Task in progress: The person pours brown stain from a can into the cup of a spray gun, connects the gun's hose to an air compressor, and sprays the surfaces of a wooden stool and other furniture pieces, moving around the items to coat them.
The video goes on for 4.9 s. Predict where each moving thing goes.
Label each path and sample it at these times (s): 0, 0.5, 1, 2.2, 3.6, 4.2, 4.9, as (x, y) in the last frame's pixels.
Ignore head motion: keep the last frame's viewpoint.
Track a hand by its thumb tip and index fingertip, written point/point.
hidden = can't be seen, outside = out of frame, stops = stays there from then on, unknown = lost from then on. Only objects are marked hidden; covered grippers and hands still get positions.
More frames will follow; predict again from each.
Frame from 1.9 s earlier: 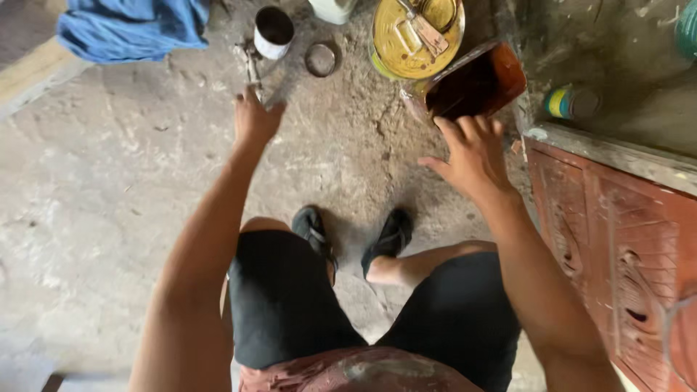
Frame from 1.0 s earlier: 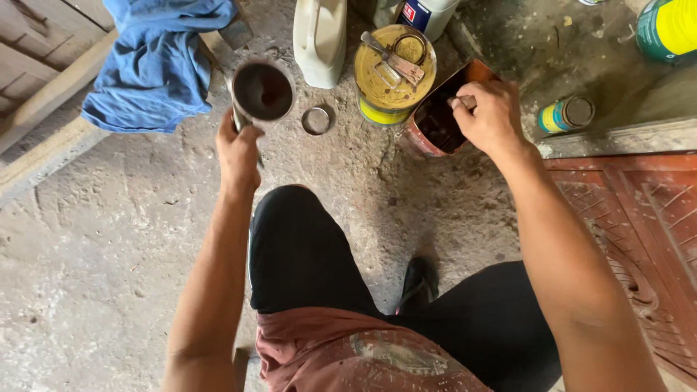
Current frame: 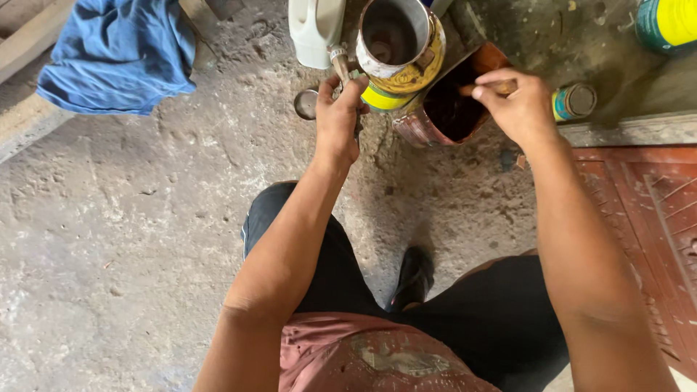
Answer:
metal spray gun with paint cup: (372, 60) (374, 70) (387, 70) (389, 77) (430, 99) stops
rectangular can of brown stain: (452, 100) (452, 100) (452, 100) (466, 96) (591, 53) (615, 53) (610, 63)
wooden stirring stick: (485, 88) (497, 86) (480, 99) (495, 104) (605, 68) (612, 71) (603, 80)
left hand: (362, 79)/(349, 72) (364, 83)/(352, 75) (372, 88)/(357, 80) (373, 96)/(364, 89) (413, 120)/(393, 101) stops
right hand: (482, 90)/(486, 82) (491, 84)/(494, 78) (481, 98)/(483, 88) (494, 118)/(490, 109) (654, 57)/(630, 50) (657, 84)/(657, 48) (648, 94)/(646, 60)

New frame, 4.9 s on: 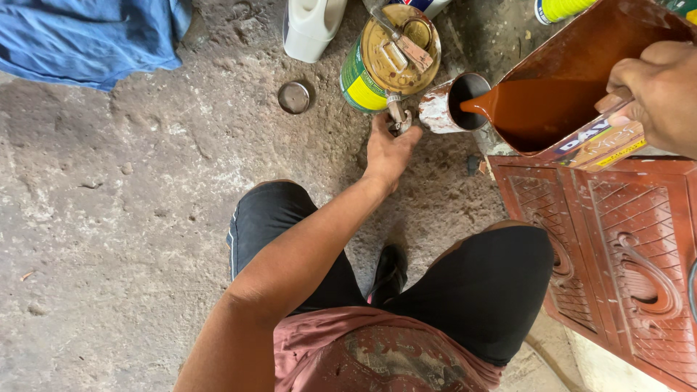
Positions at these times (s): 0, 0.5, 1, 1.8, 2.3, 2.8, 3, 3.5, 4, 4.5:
metal spray gun with paint cup: (430, 111) (429, 113) (428, 115) (396, 82) (325, 63) (257, 68) (259, 89) (297, 78) hidden hidden
rectangular can of brown stain: (588, 89) (583, 88) (577, 94) (483, 106) (468, 96) stops
wooden stirring stick: (608, 103) (599, 103) (590, 111) (528, 119) (471, 129) (471, 129) (471, 129) hidden hidden hidden
round metal spray cup lid: (294, 97) (294, 97) (294, 97) (294, 97) (294, 97) (295, 98) (321, 90) (466, 41) outside outside
left hand: (416, 128)/(393, 108) (417, 130)/(390, 115) (415, 132)/(391, 116) (387, 102)/(371, 92) (328, 90)/(318, 87) (267, 94)/(260, 91) (270, 119)/(254, 108) (311, 116)/(283, 108) unknown
right hand: (619, 117)/(619, 90) (618, 116)/(617, 87) (608, 125)/(607, 97) (510, 128)/(508, 122) (531, 124)/(513, 94) (315, 129)/(298, 97) (284, 124)/(266, 88) (536, 1)/outside unknown

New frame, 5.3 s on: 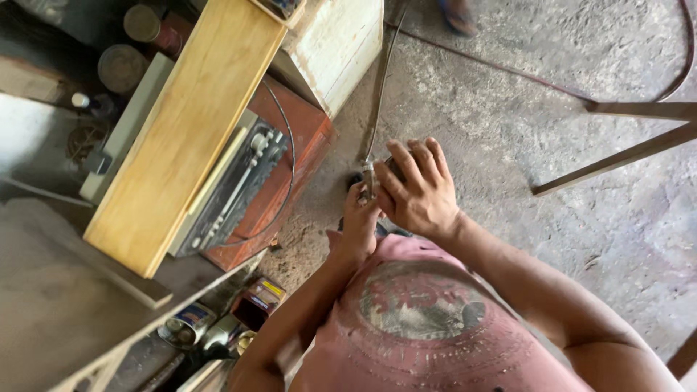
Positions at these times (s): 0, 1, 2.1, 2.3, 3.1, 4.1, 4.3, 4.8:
metal spray gun with paint cup: (371, 181) (356, 147) outside outside outside outside outside outside
round metal spray cup lid: (396, 174) (356, 162) outside outside outside outside outside outside
long air hose: (382, 87) (382, 87) outside outside outside outside outside outside
left hand: (384, 197)/(376, 183) (355, 149)/(350, 145) outside outside outside outside outside outside
right hand: (374, 185)/(375, 158) (355, 151)/(347, 145) outside outside outside outside outside outside

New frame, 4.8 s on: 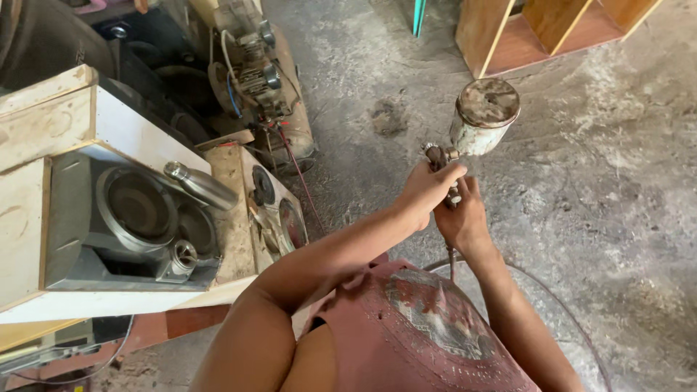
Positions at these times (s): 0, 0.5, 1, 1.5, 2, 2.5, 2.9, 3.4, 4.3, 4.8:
metal spray gun with paint cup: (463, 146) (437, 95) (376, 56) (363, 70) (380, 79) (441, 114) (488, 205) (612, 390) outside outside
round metal spray cup lid: (488, 102) (459, 54) hidden hidden hidden (472, 100) (527, 202) outside outside hidden
long air hose: (550, 294) (435, 216) (378, 138) (362, 135) (366, 143) (412, 135) (537, 188) outside outside outside
left hand: (462, 166)/(460, 173) (372, 109)/(375, 114) (295, 126)/(285, 137) (292, 138)/(292, 142) (291, 142)/(288, 145) (334, 151)/(332, 155) (420, 186)/(418, 182) (585, 269)/(588, 271) outside unknown
right hand: (439, 197)/(449, 173) (416, 138)/(421, 128) (367, 61)/(384, 73) (352, 74)/(368, 90) (366, 80)/(383, 101) (415, 121)/(423, 143) (461, 211)/(461, 222) (559, 364)/(560, 363) outside outside

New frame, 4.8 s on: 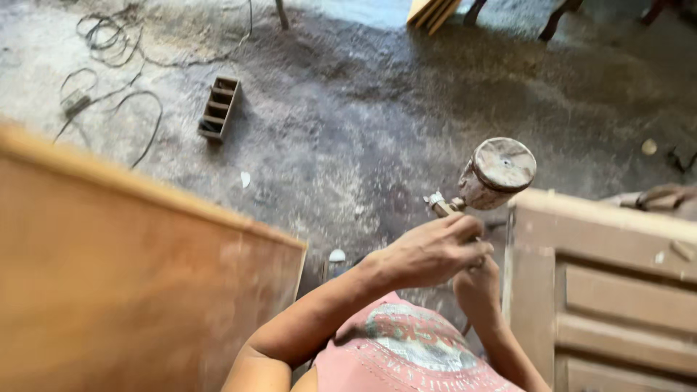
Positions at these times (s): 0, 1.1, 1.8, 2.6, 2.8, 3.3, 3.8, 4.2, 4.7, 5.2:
metal spray gun with paint cup: (470, 198) outside outside outside outside outside outside outside outside outside
round metal spray cup lid: (504, 163) outside outside outside outside outside outside outside outside outside
long air hose: (466, 327) outside outside outside outside outside outside outside outside outside
left hand: (470, 263)/(493, 249) outside outside outside outside outside outside outside outside outside
right hand: (464, 263)/(461, 252) outside outside outside outside outside outside outside outside outside

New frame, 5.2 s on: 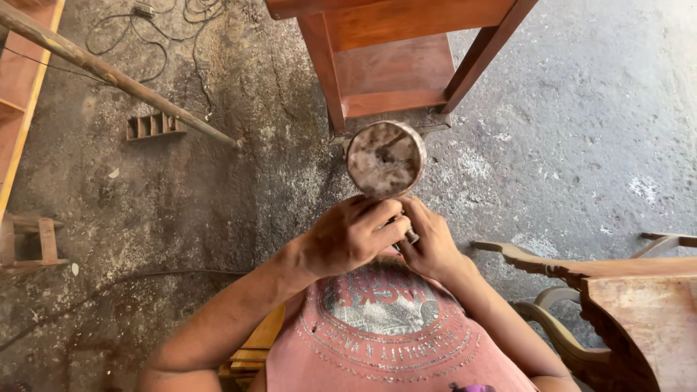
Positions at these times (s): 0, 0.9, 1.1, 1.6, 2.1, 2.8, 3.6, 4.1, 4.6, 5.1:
metal spray gun with paint cup: (390, 201) (445, 54) (375, 114) (495, 140) (659, 159) (473, 157) (400, 181) (438, 139) (431, 105) (453, 114)
round metal spray cup lid: (384, 159) (398, 75) (402, 48) (568, 122) outside (540, 167) (383, 168) (439, 108) (422, 71) (451, 79)
long air hose: (207, 272) (368, 224) (347, 227) (373, 224) (414, 220) (374, 224) (291, 254) (393, 241) (415, 230) (425, 233)
left hand: (400, 254)/(408, 224) (341, 231)/(340, 227) (317, 241)/(312, 240) (341, 228)/(328, 229) (368, 220)/(354, 217) (349, 234)/(338, 235) (369, 253)/(362, 255) (380, 249)/(359, 254) (392, 237)/(387, 241) (396, 237)/(389, 243)
right hand: (401, 232)/(393, 196) (446, 152)/(432, 106) (372, 176)/(379, 139) (479, 210)/(483, 180) (605, 216)/(597, 196) (465, 224)/(463, 192) (406, 208)/(416, 196) (442, 172)/(444, 171) (440, 129)/(445, 136) (465, 139)/(462, 150)

